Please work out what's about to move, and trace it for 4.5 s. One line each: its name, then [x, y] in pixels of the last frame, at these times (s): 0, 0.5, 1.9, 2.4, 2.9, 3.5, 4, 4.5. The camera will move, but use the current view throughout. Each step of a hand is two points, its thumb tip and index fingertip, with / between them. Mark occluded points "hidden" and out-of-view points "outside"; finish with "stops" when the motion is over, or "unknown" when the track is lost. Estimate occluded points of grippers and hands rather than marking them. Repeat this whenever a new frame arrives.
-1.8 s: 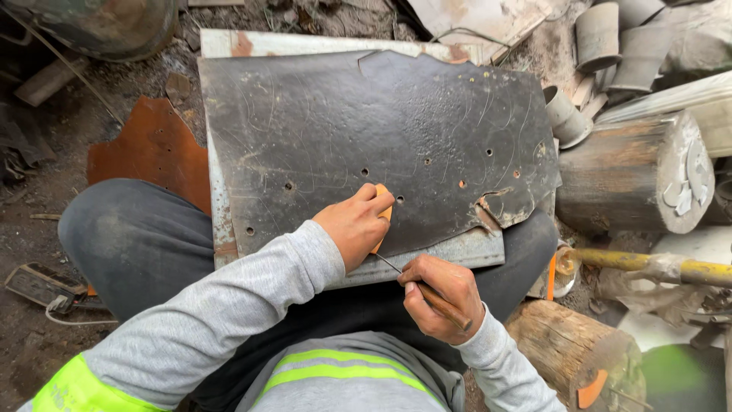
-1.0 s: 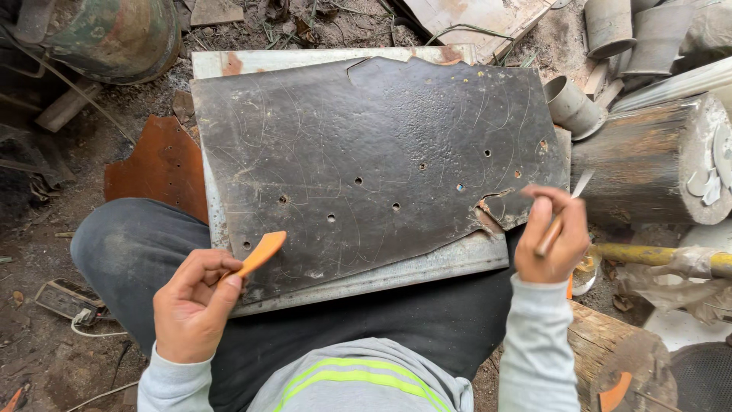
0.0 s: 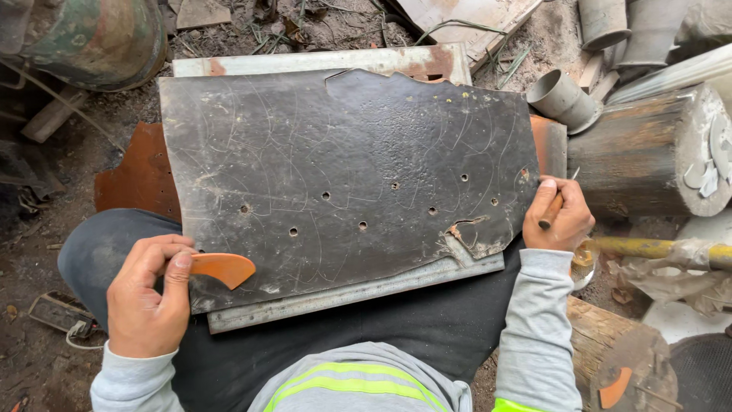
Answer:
curved orange template: [223, 268] [397, 247] [383, 231] [378, 234] stops
wooden-handled scribe: [555, 206] [544, 209] [413, 262] [408, 263] [405, 265] [404, 261] stops
scratched black sheet with holes: [347, 181] [347, 177] [335, 171] stops
left hand: [187, 251]/[190, 251] [374, 209]/[372, 189] [334, 218]/[357, 205] [332, 223]/[359, 209] [329, 224]/[357, 209] [333, 224]/[359, 207] stops
right hand: [551, 180]/[547, 180] [532, 193]/[538, 180] [384, 267]/[389, 241] [378, 268]/[383, 243] [374, 271]/[377, 254] [373, 268]/[377, 251] stops

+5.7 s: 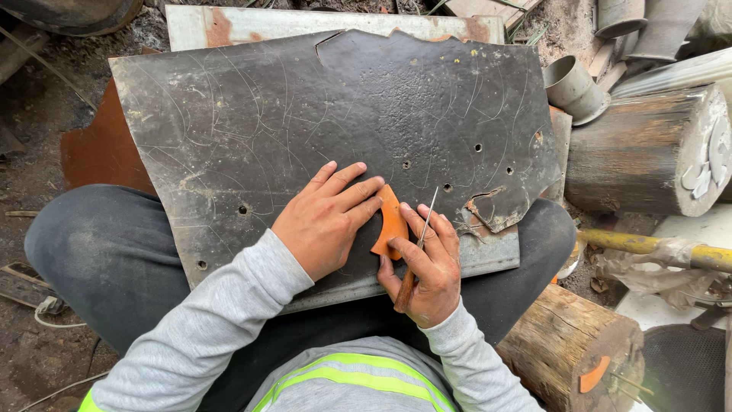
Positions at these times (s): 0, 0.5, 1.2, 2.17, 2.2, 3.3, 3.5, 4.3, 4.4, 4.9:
curved orange template: [392, 222] [397, 223] [399, 219] [399, 220] [399, 221] [397, 216] [397, 216] [387, 191] [385, 189] [386, 217]
wooden-handled scribe: [416, 253] [430, 251] [458, 208] [441, 292] [441, 295] [415, 301] [424, 302] [482, 278] [501, 239] [418, 193]
left hand: [357, 223]/[381, 193] [376, 239]/[386, 197] [379, 246]/[386, 206] [381, 246]/[384, 213] [381, 246]/[384, 213] [375, 243]/[374, 229] [375, 240]/[375, 222] [391, 236]/[391, 205] [400, 240]/[393, 208] [415, 267]/[403, 243]
right hand: [384, 257]/[392, 239] [418, 257]/[426, 217] [424, 186]/[410, 184] [427, 254]/[419, 250] [427, 258]/[419, 254] [389, 269]/[387, 265] [394, 271]/[390, 265] [441, 255]/[433, 253] [467, 231]/[457, 215] [389, 209]/[382, 205]

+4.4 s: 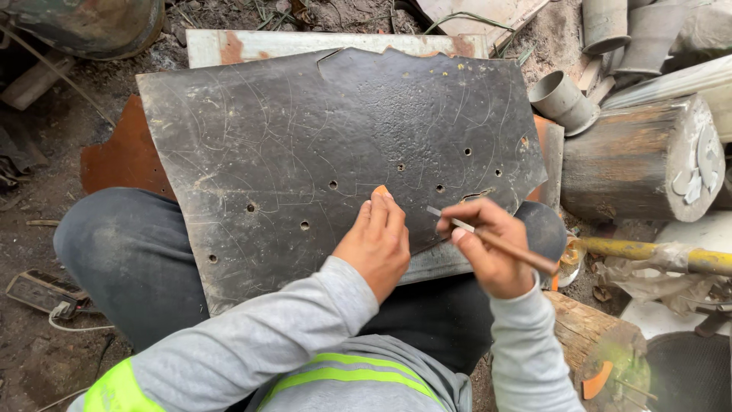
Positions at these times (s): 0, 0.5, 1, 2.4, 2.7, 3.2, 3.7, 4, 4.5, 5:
curved orange template: [382, 193] [384, 221] [385, 231] [385, 237] [390, 198] [389, 209] [396, 220] stops
wooden-handled scribe: [489, 238] [411, 194] [396, 191] [387, 191] [453, 166] [430, 186] stops
left hand: [396, 241]/[390, 211] [411, 270]/[401, 247] [412, 271]/[404, 249] [412, 269]/[410, 242] [407, 258]/[393, 237] [391, 261]/[388, 226] [380, 257]/[385, 230] stops
right hand: [458, 231]/[449, 216] [385, 209]/[378, 206] [373, 214]/[383, 220] [363, 216]/[378, 219] [424, 159]/[421, 158] [404, 198]/[410, 182] stops

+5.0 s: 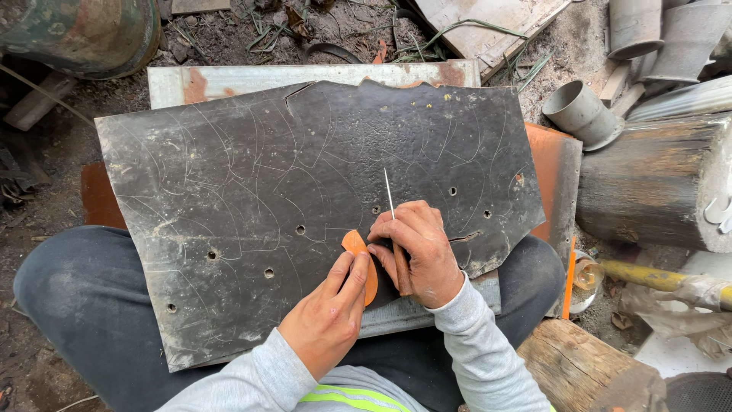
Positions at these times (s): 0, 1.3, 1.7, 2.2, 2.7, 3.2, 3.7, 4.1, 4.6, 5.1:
curved orange template: [367, 264] [354, 241] [354, 241] [357, 240] [357, 240] [366, 256] [367, 268] [368, 260] [336, 261] [252, 282]
wooden-handled scribe: [396, 236] [374, 187] [364, 190] [393, 188] [415, 187] [379, 220] [363, 228] [353, 232] [533, 228] [534, 235]
left hand: [344, 307]/[353, 272] [366, 295]/[363, 261] [367, 298]/[362, 260] [368, 296]/[364, 264] [366, 297]/[363, 261] [396, 315]/[387, 291] [401, 317]/[396, 296] [404, 308]/[394, 285] [330, 307]/[332, 283] [254, 312]/[237, 284]
right hand: [371, 247]/[375, 235] [348, 208]/[356, 217] [341, 210]/[350, 216] [363, 199]/[366, 213] [392, 188]/[391, 203] [358, 247]/[360, 244] [347, 262]/[349, 252] [342, 241]/[336, 235] [497, 220]/[493, 214] [528, 210]/[527, 197]

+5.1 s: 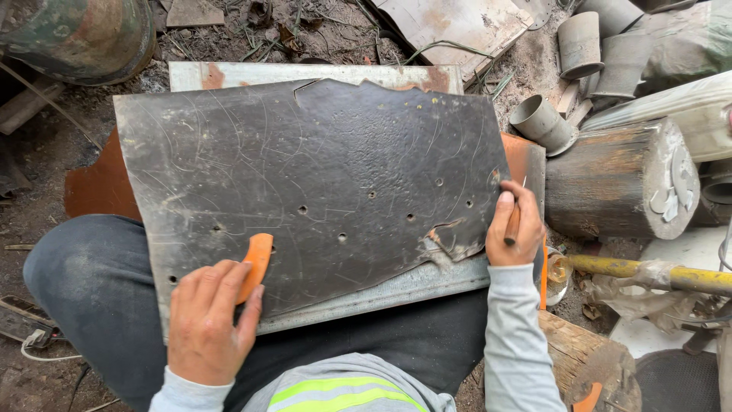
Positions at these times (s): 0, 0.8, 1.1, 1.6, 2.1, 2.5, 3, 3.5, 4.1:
curved orange template: [256, 262] [372, 267] [388, 249] [380, 262] [379, 255] stops
wooden-handled scribe: [515, 217] [514, 254] [421, 291] [417, 293] [411, 290] stops
left hand: [257, 291]/[243, 262] [360, 254]/[368, 245] [366, 224]/[375, 211] [343, 258]/[370, 227] [340, 254]/[363, 224] [340, 253]/[361, 224] [335, 250]/[359, 224] stops
right hand: [509, 195]/[507, 184] [506, 226]/[501, 212] [404, 284]/[399, 268] [386, 299]/[390, 272] [369, 298]/[385, 267] stops

